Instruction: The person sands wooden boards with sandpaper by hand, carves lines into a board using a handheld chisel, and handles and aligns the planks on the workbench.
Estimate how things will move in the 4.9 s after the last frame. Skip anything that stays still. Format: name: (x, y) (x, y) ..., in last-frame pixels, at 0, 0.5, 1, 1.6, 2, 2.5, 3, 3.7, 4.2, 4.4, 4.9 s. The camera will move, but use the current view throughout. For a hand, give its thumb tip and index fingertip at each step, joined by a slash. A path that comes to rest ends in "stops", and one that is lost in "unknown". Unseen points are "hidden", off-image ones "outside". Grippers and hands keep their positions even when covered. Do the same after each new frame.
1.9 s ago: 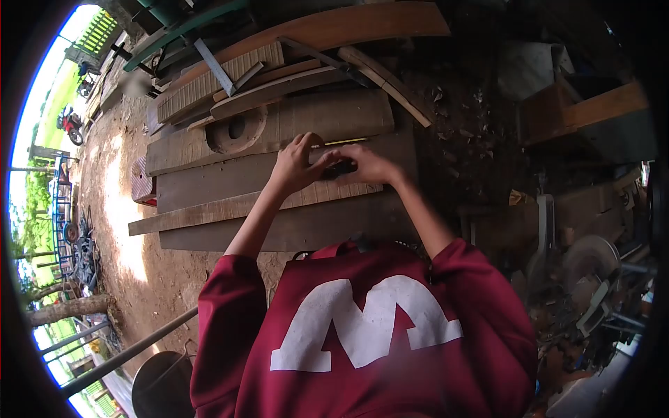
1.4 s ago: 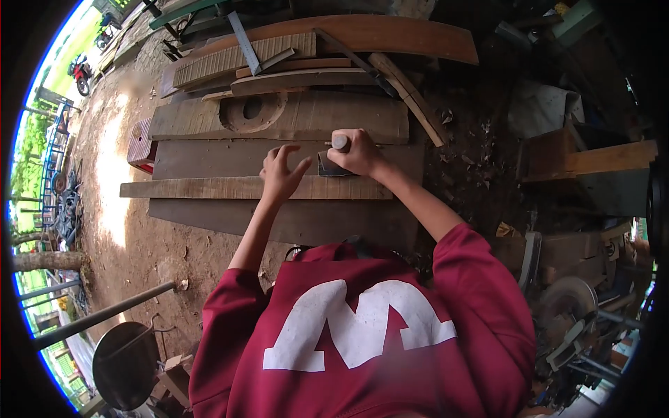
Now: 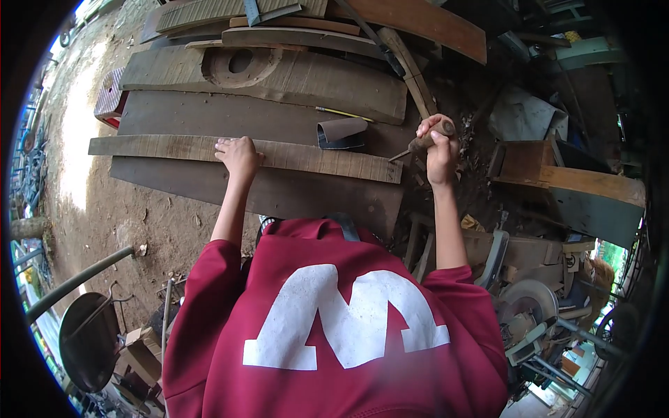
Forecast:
wooden-handled chisel: (418, 145) (414, 148) (411, 151) (430, 153) (421, 154) (405, 164) (404, 163) (384, 213) (343, 174) (341, 167) (333, 170)
long narrow wooden plank: (256, 153) (257, 153) (258, 153) (256, 153) (261, 153) (261, 153) (267, 153) (320, 155) (320, 155) (300, 154) (281, 156)
right hand: (427, 126)/(431, 124) (419, 128)/(426, 131) (408, 134)/(417, 137) (451, 134)/(458, 138) (406, 152)/(412, 158) (394, 160)/(402, 160) (395, 160)/(403, 160) (366, 204)/(379, 205) (359, 187)/(371, 166) (402, 173)/(413, 158) (386, 185)/(396, 168)

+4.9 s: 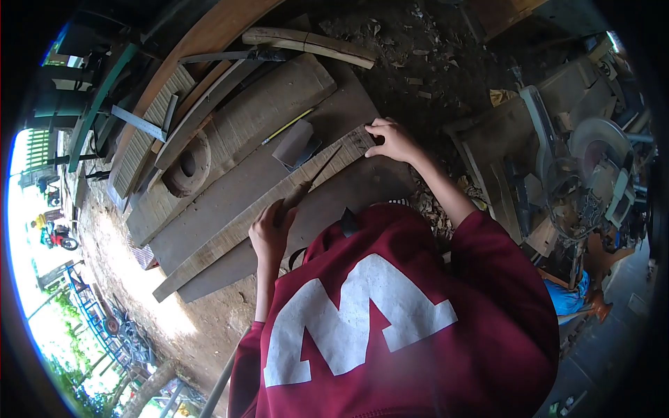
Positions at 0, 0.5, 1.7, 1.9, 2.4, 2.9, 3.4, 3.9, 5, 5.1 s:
wooden-handled chisel: (305, 187) (313, 179) (308, 174) (306, 173) (307, 179) (301, 173) (304, 174) (317, 188) (313, 181) (312, 180)
left hand: (293, 210)/(282, 201) (296, 202)/(289, 188) (288, 194)/(285, 178) (277, 185)/(283, 180) (274, 187)/(286, 185) (270, 181)/(282, 179) (281, 180)/(288, 180) (305, 198)/(304, 206) (301, 198)/(297, 184) (299, 195)/(299, 191)
right hand: (370, 149)/(366, 127) (362, 106)/(362, 93) stops

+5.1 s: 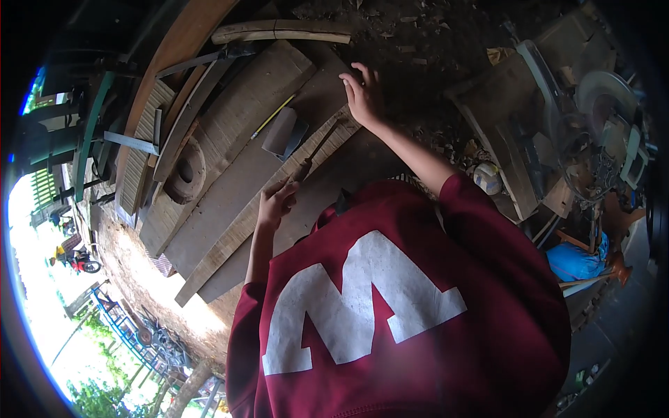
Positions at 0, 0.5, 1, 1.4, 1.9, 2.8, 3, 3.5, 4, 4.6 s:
wooden-handled chisel: (305, 166) (301, 169) (300, 162) (302, 157) (289, 163) (298, 181) (298, 179) (299, 181) (304, 179) (306, 171)
long narrow wooden plank: (259, 207) (262, 203) (263, 198) (263, 200) (268, 196) stops
left hand: (294, 184)/(294, 179) (288, 182)/(287, 187) (288, 176)/(287, 171) (298, 177)/(291, 157) (282, 190)/(270, 174) (290, 206)/(280, 192) (291, 205)/(280, 191) (293, 207)/(281, 192) (297, 205)/(285, 191) (297, 193)/(290, 183)
right hand: (347, 83)/(345, 76) (347, 84)/(343, 75) (345, 83)/(343, 76) (345, 82)/(343, 76) (441, 64)/(421, 61) (388, 90)/(363, 97) (391, 88)/(368, 95) (401, 91)/(381, 89) (407, 94)/(392, 83) (381, 95)/(379, 82)

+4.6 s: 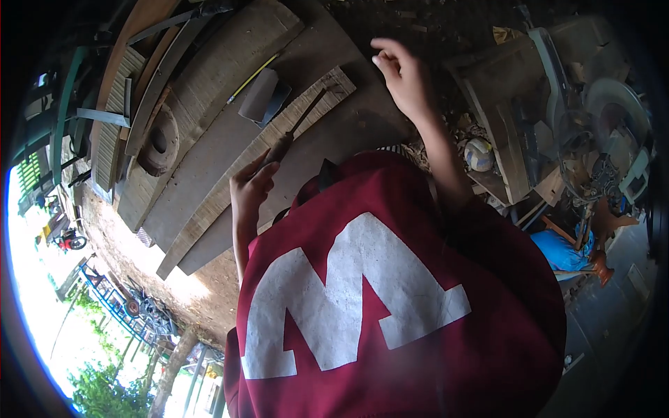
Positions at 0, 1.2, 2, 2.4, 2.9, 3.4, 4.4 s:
wooden-handled chisel: (285, 140) (288, 132) (304, 112) (288, 131) (286, 125) (276, 128) (308, 103)
left hand: (274, 166)/(267, 154) (270, 150)/(271, 142) (298, 122)/(303, 122) (272, 155)/(276, 147) (271, 143)/(275, 140) (257, 147)/(263, 144) (299, 113)/(302, 114)
right hand: (378, 60)/(377, 45) (348, 92)/(347, 74) stops

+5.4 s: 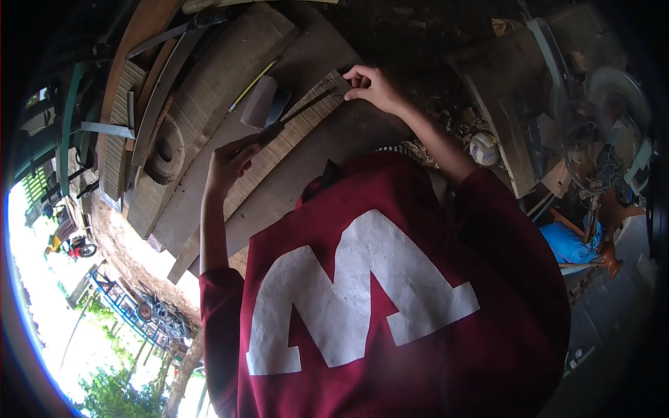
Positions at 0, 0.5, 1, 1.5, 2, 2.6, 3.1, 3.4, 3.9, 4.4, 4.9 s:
wooden-handled chisel: (275, 129) (278, 126) (276, 130) (285, 141) (308, 144) (282, 127) (272, 115) (270, 112) (270, 107) (268, 99) (266, 91)
long narrow wooden plank: (246, 173) (249, 170) (250, 172) (250, 168) (250, 163) (241, 174) (244, 164) stops
left hand: (257, 146)/(258, 138) (256, 140)/(259, 136) (255, 143)/(258, 145) (269, 155)/(271, 159) (300, 164)/(309, 172) (263, 140)/(265, 152) (255, 124)/(248, 135) (255, 117)/(251, 124) (253, 111)/(247, 118) (249, 103)/(239, 111) (247, 102)/(226, 99)

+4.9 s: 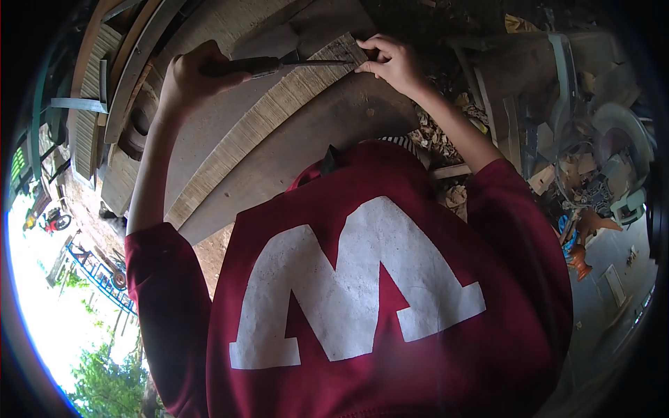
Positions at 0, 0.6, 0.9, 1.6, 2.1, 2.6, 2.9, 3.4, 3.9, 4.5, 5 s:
wooden-handled chisel: (270, 64) (269, 93) (275, 90) (281, 90) (274, 99) (283, 95) (278, 96) (286, 96) (298, 93) (283, 91) (291, 105)
left hand: (245, 76)/(219, 70) (246, 103)/(234, 117) (253, 100)/(238, 113) (261, 113)/(234, 112) (256, 117)/(242, 129) (262, 110)/(250, 121) (257, 111)/(247, 123) (268, 116)/(252, 133) (282, 119)/(263, 119) (263, 110)/(254, 121) (271, 122)/(267, 136)

